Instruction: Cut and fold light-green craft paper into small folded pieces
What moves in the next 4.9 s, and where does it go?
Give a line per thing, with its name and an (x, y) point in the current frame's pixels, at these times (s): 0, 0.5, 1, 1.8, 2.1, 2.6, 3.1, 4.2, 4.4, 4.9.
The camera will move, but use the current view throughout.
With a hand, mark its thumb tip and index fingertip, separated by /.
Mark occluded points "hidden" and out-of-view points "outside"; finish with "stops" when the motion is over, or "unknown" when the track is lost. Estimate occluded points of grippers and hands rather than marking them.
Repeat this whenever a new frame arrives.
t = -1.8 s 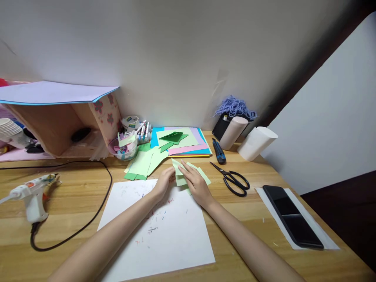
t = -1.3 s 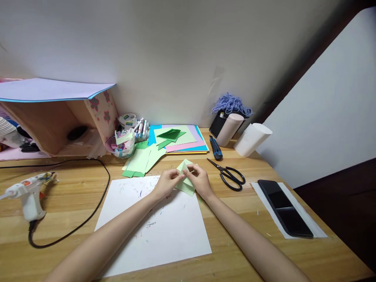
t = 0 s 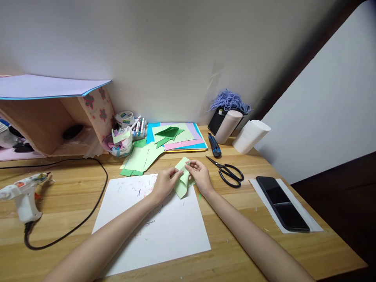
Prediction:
light-green paper piece: (182, 181) (176, 170) (175, 169) (178, 173) (179, 173) (179, 174) (180, 173) (180, 173) (181, 174) (177, 180)
left hand: (183, 172)/(182, 178) (175, 165)/(173, 165) (173, 164)/(172, 165) (180, 168)/(175, 160) (180, 169)/(176, 162) (178, 167)/(177, 171) (179, 169)/(179, 170) (179, 168)/(176, 174) (181, 170)/(179, 173) (179, 169)/(179, 171)
right hand: (186, 165)/(187, 163) (187, 165)/(188, 166) (185, 168)/(190, 164) (184, 170)/(185, 170) (185, 168)/(186, 171) (185, 168)/(185, 169) (189, 165)/(189, 165) (195, 162)/(192, 169) (193, 162)/(192, 170) (184, 168)/(186, 175)

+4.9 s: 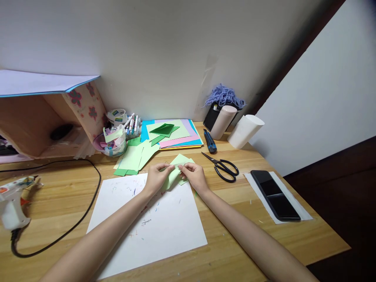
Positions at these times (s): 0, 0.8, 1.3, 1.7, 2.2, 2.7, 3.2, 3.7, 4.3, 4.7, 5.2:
black scissors: (223, 168) (223, 168) (223, 168) (223, 168) (223, 168) (223, 168) (223, 168) (220, 166) (203, 172) (191, 191) (192, 189)
light-green paper piece: (173, 178) (172, 179) (170, 186) (179, 172) (180, 176) (179, 175) (193, 170) (188, 168) (171, 149) (177, 153) (179, 155)
left hand: (174, 167)/(175, 169) (175, 168)/(174, 173) (174, 168)/(169, 172) (169, 162)/(167, 166) (176, 171)/(177, 174) (174, 171)/(173, 173) (170, 170)/(169, 172) (183, 170)/(177, 179) (166, 153)/(162, 165) (172, 157)/(168, 170) (174, 157)/(169, 171)
right hand: (179, 165)/(182, 173) (177, 169)/(181, 178) (172, 179)/(176, 184) (184, 164)/(184, 167) (181, 169)/(181, 170) (182, 166)/(182, 167) (197, 159)/(196, 160) (216, 164)/(220, 161) (205, 164)/(197, 173) (193, 183)/(181, 195) (192, 181)/(183, 193)

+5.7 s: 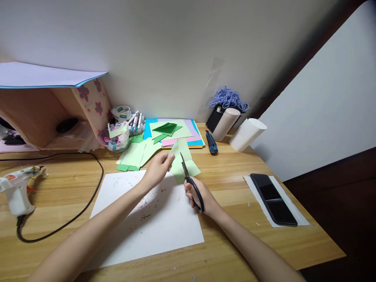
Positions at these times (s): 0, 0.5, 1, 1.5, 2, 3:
light-green paper piece: (180, 153) (181, 156) (182, 157) (180, 162) (180, 165) (181, 169)
left hand: (175, 155)/(169, 167) (178, 157)/(171, 168) (179, 158)/(172, 169) (175, 156)/(169, 167) (176, 158)/(170, 168) (180, 162)/(175, 173)
right hand: (185, 183)/(186, 190) (190, 181)/(185, 191) (186, 182)/(183, 189) (188, 185)/(181, 196) (180, 185)/(179, 193) (182, 183)/(179, 191)

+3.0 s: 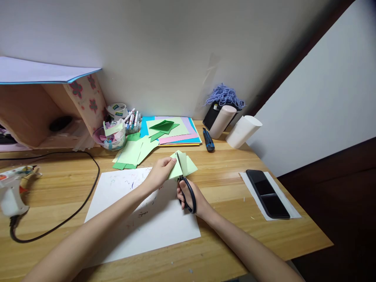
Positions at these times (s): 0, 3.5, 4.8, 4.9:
black scissors: (185, 188) (211, 165) stops
light-green paper piece: (177, 166) (167, 182) hidden hidden
light-green paper piece: hidden (166, 155) (170, 176) (172, 176)
left hand: (177, 159)/(172, 170) (159, 159)/(163, 156) (171, 174)/(170, 181) (172, 175)/(172, 182)
right hand: (179, 180)/(176, 188) (190, 159)/(190, 154) (177, 179)/(170, 163) (178, 176)/(171, 167)

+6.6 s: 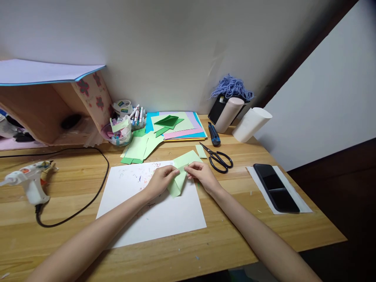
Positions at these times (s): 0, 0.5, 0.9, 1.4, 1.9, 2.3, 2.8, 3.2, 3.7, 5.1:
light-green paper piece: (177, 181) (178, 182) (178, 183) (177, 183) (178, 184) (177, 184) (172, 193) (172, 189) (174, 181) (182, 180)
left hand: (179, 170)/(179, 178) (180, 171)/(179, 178) (180, 172)/(175, 180) (179, 172)/(176, 180) (180, 172)/(175, 180) (179, 171)/(175, 179) (181, 170)/(179, 175) (180, 167)/(177, 171) (174, 160)/(171, 163) (177, 173)/(171, 177)
right hand: (185, 167)/(187, 170) (187, 165)/(187, 167) (187, 165)/(186, 166) (186, 165)/(188, 168) (186, 164)/(188, 172) (182, 172)/(187, 175) (176, 181)/(179, 183) (175, 180)/(179, 183) (178, 177)/(180, 179) (186, 168)/(184, 171)

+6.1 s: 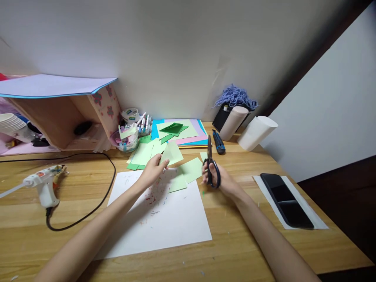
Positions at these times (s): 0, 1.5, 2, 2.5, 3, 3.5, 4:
black scissors: (211, 167) (192, 191) (191, 190) (189, 191) (187, 194) stops
light-green paper piece: (172, 154) (176, 158) (176, 157) (176, 157) (174, 159) (177, 164) (178, 165)
left hand: (170, 159)/(167, 163) (174, 163)/(175, 160) (174, 162)/(174, 159) (172, 157)/(172, 164) (171, 158)/(165, 170) (174, 160)/(167, 172) (174, 161)/(169, 172)
right hand: (210, 163)/(205, 168) (196, 181)/(180, 193) (191, 185)/(184, 193) (186, 188)/(184, 195) (183, 189)/(183, 198) (184, 187)/(181, 196) (183, 187)/(179, 195)

